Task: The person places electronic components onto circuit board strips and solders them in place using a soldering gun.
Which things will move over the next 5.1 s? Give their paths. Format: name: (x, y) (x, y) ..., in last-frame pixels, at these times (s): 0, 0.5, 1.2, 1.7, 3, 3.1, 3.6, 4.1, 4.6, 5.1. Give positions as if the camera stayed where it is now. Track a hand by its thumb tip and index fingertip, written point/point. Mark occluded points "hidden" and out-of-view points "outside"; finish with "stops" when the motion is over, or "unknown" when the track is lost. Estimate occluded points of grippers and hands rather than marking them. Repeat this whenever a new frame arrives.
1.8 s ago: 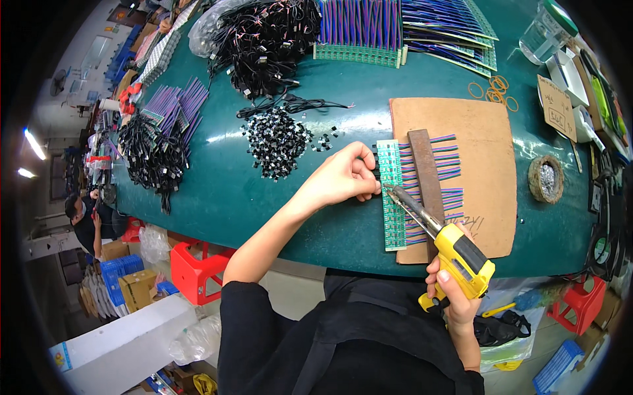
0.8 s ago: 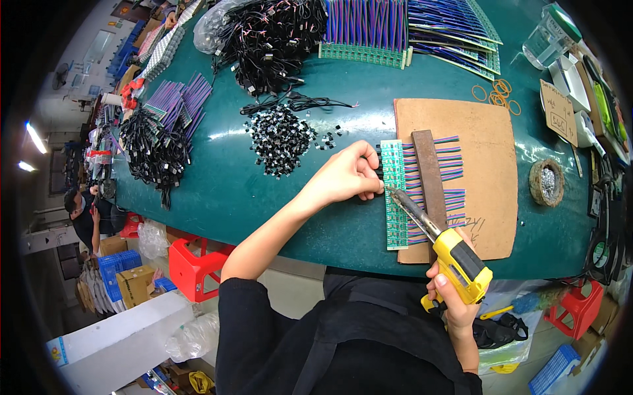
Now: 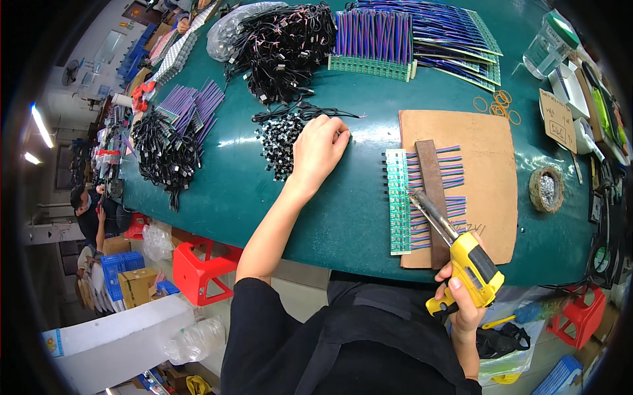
yellow soldering gun: (469, 263) (467, 263) (464, 263) (460, 264) (467, 271) (467, 271) (456, 272) (456, 271) (464, 273) (456, 271)
small black electronic component: hidden hidden hidden hidden hidden hidden (354, 143) (375, 191) (387, 204) (387, 205)
left hand: (345, 133)/(342, 128) (346, 136)/(339, 134) (378, 195)/(379, 189) (385, 200)/(379, 184) (386, 200)/(379, 187) (385, 198)/(380, 187) (348, 146)/(346, 142) (370, 192)/(371, 187) (382, 204)/(378, 193) (384, 205)/(379, 194)

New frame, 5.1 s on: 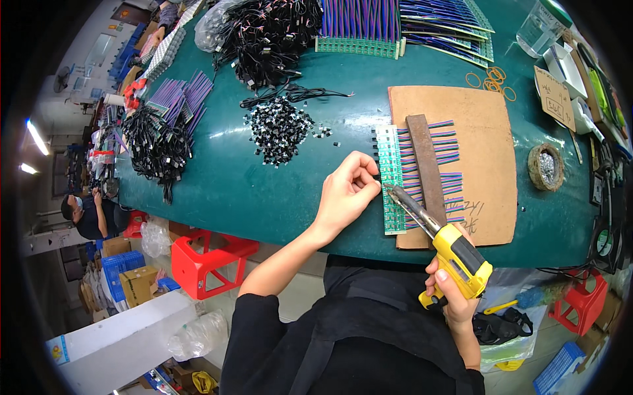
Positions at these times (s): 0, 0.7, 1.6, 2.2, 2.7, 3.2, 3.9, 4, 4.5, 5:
yellow soldering gun: (455, 252) (457, 255) (510, 250) (548, 247) (483, 259) (463, 256) (458, 260) (458, 261) (463, 263) (474, 259)
small black electronic component: (336, 144) (336, 144) (336, 144) (336, 144) (358, 162) (381, 191) stops
left hand: (376, 185)/(371, 173) (376, 183)/(371, 176) (375, 183)/(373, 176) (357, 170)/(357, 161) (356, 165)/(357, 162) (378, 190)/(373, 175) (377, 190)/(373, 175) (376, 190)/(373, 176) (377, 190)/(373, 176) (328, 133)/(325, 126)
right hand: (438, 272)/(454, 229) (440, 274)/(458, 233) (492, 262)/(515, 225) (536, 252)/(559, 229) (466, 280)/(487, 231) (448, 277)/(462, 232) (442, 282)/(458, 236) (441, 282)/(458, 237) (443, 283)/(461, 239) (456, 280)/(476, 232)

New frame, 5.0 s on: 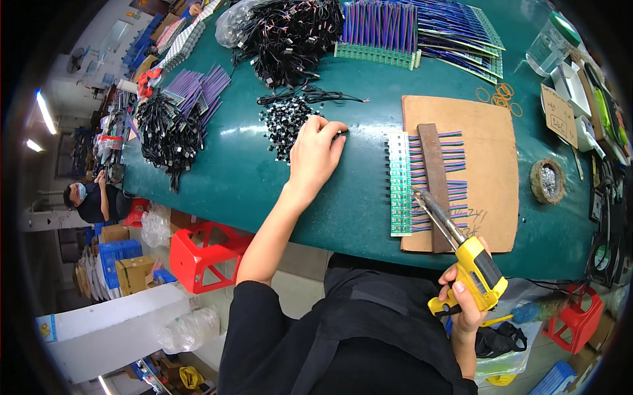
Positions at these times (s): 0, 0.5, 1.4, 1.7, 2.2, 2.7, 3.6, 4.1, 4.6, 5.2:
yellow soldering gun: (475, 265) (474, 267) (472, 270) (470, 272) (460, 271) (459, 271) (473, 274) (469, 276) (482, 269) (475, 262)
small black electronic component: (343, 133) (340, 143) (384, 196) (385, 198) (390, 203) (389, 203) (389, 202) (387, 202) hidden hidden
left hand: (342, 136)/(339, 128) (344, 147)/(337, 141) (379, 196)/(383, 192) (382, 199)/(382, 191) (386, 204)/(386, 190) (386, 204)/(387, 190) (386, 204)/(386, 192) (346, 173)/(348, 168) (337, 132)/(335, 128) (338, 134)/(337, 130)
right hand: (457, 283)/(478, 239) (456, 286)/(475, 241) (455, 288)/(471, 245) (454, 291)/(470, 247) (444, 289)/(460, 247) (442, 290)/(459, 248) (455, 292)/(474, 249) (452, 292)/(470, 251) (466, 287)/(486, 245) (458, 283)/(476, 240)

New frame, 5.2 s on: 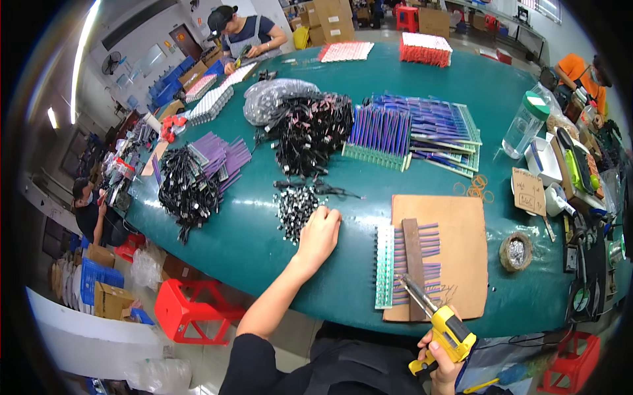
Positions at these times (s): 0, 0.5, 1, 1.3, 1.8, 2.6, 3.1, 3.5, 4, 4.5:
yellow soldering gun: (448, 326) (448, 332) (443, 338) (437, 338) (435, 340) (439, 342) (507, 295) (522, 308) (463, 337) (445, 342)
small black electronic component: hidden (366, 265) (373, 284) (376, 286) (376, 286) (375, 287) (375, 285) (375, 285) (375, 285) hidden
small black electronic component: hidden hidden hidden hidden hidden hidden hidden (334, 226) (359, 275) (375, 294)
left hand: (338, 223)/(337, 219) (363, 264)/(364, 261) (371, 286)/(369, 278) (373, 287)/(371, 277) (373, 288)/(372, 277) (374, 288)/(371, 278) (366, 278)/(365, 273) (335, 230)/(326, 230) (358, 268)/(357, 268) (371, 292)/(369, 282)
right hand: (432, 343)/(450, 309) (433, 348)/(449, 313) (429, 354)/(444, 317) (423, 353)/(437, 319) (422, 355)/(435, 322) (423, 356)/(438, 323) (505, 302)/(525, 273) (519, 316)/(533, 289) (447, 354)/(464, 317) (430, 358)/(444, 323)

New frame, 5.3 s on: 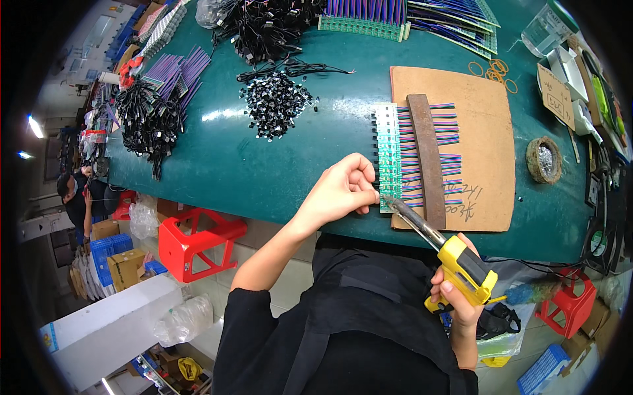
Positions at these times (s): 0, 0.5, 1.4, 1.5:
yellow soldering gun: (461, 263) (459, 264) (474, 263) (475, 264)
left hand: (375, 195)/(369, 181) (375, 195)/(369, 180) (321, 112)/(317, 109) (324, 115)/(320, 113)
right hand: (445, 283)/(458, 237) (442, 285)/(456, 240) (457, 285)/(474, 233) (457, 285)/(474, 234)

